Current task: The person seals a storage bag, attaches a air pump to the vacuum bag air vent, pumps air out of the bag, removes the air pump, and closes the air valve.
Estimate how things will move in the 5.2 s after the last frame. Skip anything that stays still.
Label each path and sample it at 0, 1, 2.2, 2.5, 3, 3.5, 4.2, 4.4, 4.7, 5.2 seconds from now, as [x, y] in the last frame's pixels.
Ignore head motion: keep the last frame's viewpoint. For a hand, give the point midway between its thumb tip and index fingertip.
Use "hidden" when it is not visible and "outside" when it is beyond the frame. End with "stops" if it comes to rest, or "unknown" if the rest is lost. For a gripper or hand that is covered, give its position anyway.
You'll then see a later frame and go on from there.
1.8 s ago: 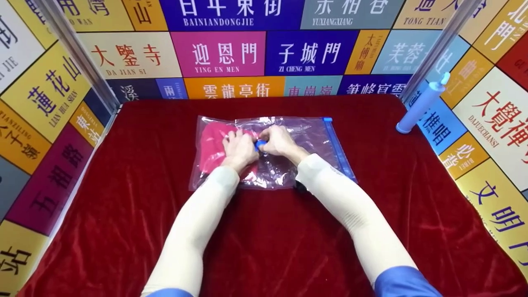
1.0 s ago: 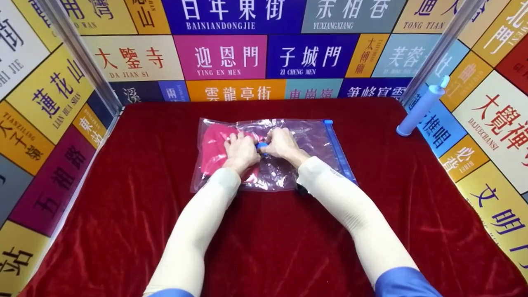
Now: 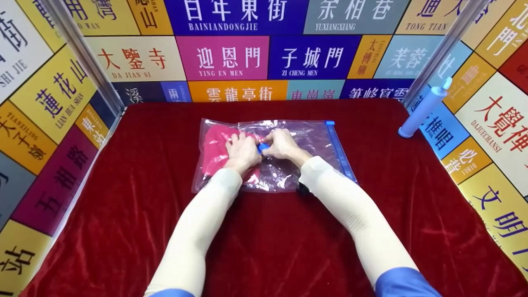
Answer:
small round blue valve cap: [264, 148] [264, 147] [271, 142] [276, 140] [285, 136] [298, 132] [316, 132] [321, 132] [329, 132] [339, 134]
right hand: [268, 143] [270, 146] [272, 142] [279, 140] [287, 134] [299, 131] [319, 131] [324, 130] [331, 131] [343, 131]

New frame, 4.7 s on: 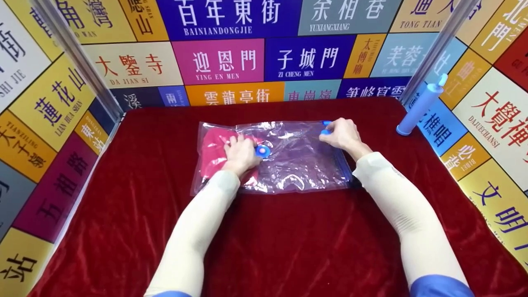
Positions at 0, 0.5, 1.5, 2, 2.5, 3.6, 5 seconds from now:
small round blue valve cap: [326, 132] [337, 133] [348, 141] stops
right hand: [329, 131] [341, 130] [354, 138] [354, 136] [375, 126] [434, 97] [436, 90]

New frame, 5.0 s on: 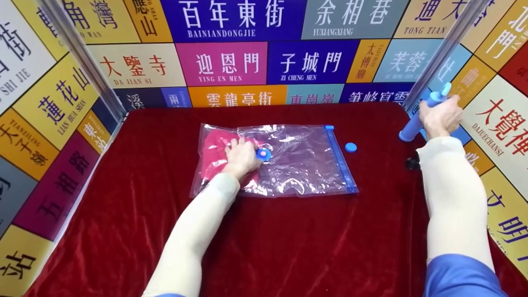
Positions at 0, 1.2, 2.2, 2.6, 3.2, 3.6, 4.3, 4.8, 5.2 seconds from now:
blue hand air pump: [422, 116] [404, 108] [355, 104] [339, 106] [315, 114] [299, 119] [275, 126] [269, 130] [268, 129]
right hand: [439, 97] [420, 83] [366, 81] [349, 84] [322, 92] [305, 97] [281, 105] [274, 108] [272, 106]

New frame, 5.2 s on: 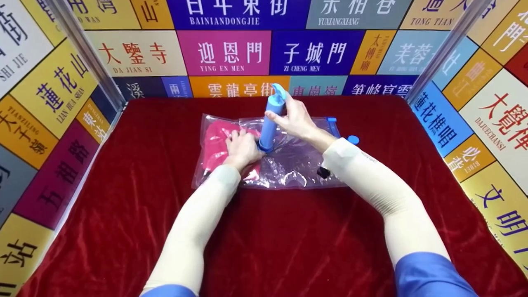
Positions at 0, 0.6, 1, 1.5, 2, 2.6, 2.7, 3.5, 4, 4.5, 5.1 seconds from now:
left hand: [266, 145] [267, 144] [266, 145] [266, 144] [276, 120] stops
right hand: [276, 96] [274, 105] stops

